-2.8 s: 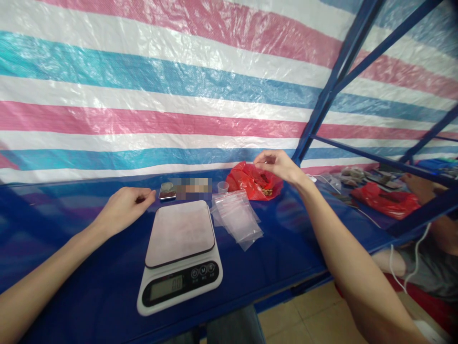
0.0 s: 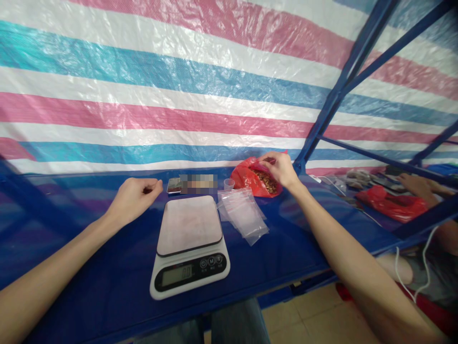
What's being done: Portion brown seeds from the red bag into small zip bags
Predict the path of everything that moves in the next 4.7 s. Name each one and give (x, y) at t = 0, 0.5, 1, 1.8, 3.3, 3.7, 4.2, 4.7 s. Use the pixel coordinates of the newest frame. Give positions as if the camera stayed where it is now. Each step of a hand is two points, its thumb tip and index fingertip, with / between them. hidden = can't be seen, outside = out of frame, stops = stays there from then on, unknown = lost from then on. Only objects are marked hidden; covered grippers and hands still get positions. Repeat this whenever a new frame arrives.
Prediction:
right hand: (260, 162)/(257, 163) (230, 180)/(226, 182) (228, 178)/(224, 182) (259, 166)/(250, 168) (248, 171)/(249, 179) (251, 158)/(256, 171) (253, 154)/(259, 167) (258, 153)/(267, 158)

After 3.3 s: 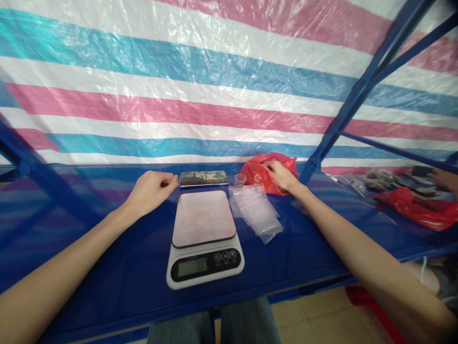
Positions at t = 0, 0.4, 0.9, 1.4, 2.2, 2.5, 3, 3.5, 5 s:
stack of clear zip bags: (256, 212) (256, 212) (256, 212) (256, 212) (256, 212) (256, 212) (256, 212) (257, 221) (257, 227)
right hand: (260, 167)/(262, 175) (265, 153)/(270, 167) (267, 149)/(273, 163) (273, 148)/(283, 153) (237, 144)/(239, 154) (238, 144)/(241, 159) (242, 143)/(241, 160) (254, 193)/(252, 193) (252, 186)/(247, 185)

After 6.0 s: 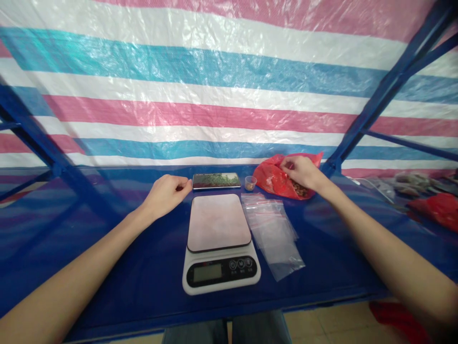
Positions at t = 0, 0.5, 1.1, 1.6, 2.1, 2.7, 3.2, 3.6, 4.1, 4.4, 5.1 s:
left hand: (191, 183)/(177, 194) (187, 180)/(172, 192) (188, 180)/(174, 192) (188, 181)/(174, 194) (186, 180)/(173, 193) (186, 179)/(172, 193) (181, 178)/(168, 191) (182, 177)/(171, 192) (184, 180)/(174, 194) stops
right hand: (284, 168)/(281, 171) (280, 180)/(275, 178) (283, 166)/(281, 166) (281, 170)/(278, 171) (279, 174)/(276, 173) (282, 170)/(280, 170) (281, 169)/(279, 169) (284, 156)/(281, 156) (255, 174)/(250, 175) (253, 178)/(248, 181) (293, 167)/(285, 167)

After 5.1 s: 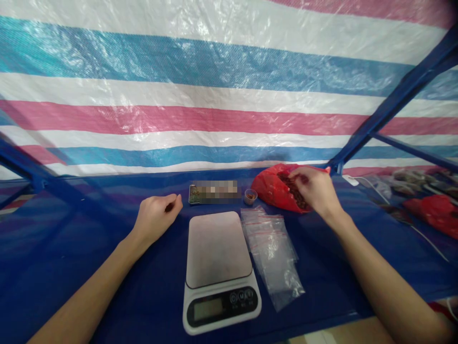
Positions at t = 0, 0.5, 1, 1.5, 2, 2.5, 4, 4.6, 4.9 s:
right hand: (296, 178)/(287, 178) (285, 186)/(275, 184) (285, 174)/(281, 175) (267, 176)/(262, 178) (247, 194)/(242, 199) (250, 195)/(247, 200) (243, 188)/(246, 192) (247, 186)/(249, 184) (246, 192)/(248, 185)

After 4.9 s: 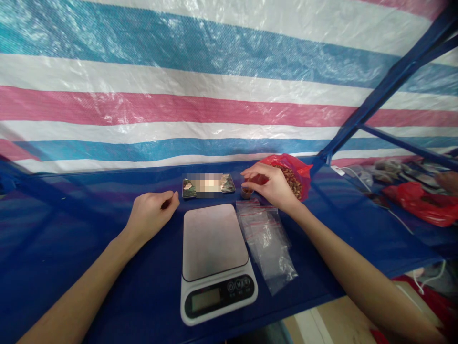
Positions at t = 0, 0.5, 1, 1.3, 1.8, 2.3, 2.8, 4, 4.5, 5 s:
right hand: (240, 183)/(242, 177) (249, 184)/(245, 184) (273, 165)/(264, 165) (284, 177)/(274, 171) (284, 167)/(276, 167) (279, 160)/(272, 159) (244, 186)/(242, 186) (245, 189)/(242, 192) (247, 186)/(243, 189) (249, 186)/(245, 186)

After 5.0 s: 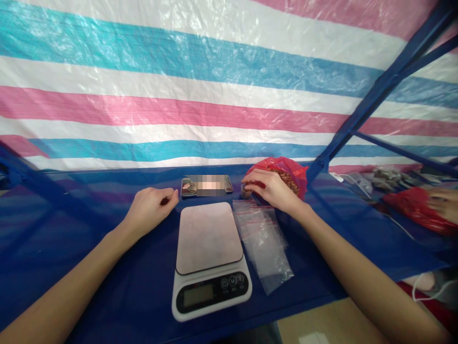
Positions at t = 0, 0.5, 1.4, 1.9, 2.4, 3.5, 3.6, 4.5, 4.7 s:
right hand: (246, 185)/(242, 185) (247, 185)/(242, 189) (252, 180)/(252, 180) (238, 198)/(233, 200) (247, 183)/(246, 187) (281, 178)/(273, 181) (280, 174)/(274, 177) (250, 185)/(242, 189) (249, 185)/(242, 188)

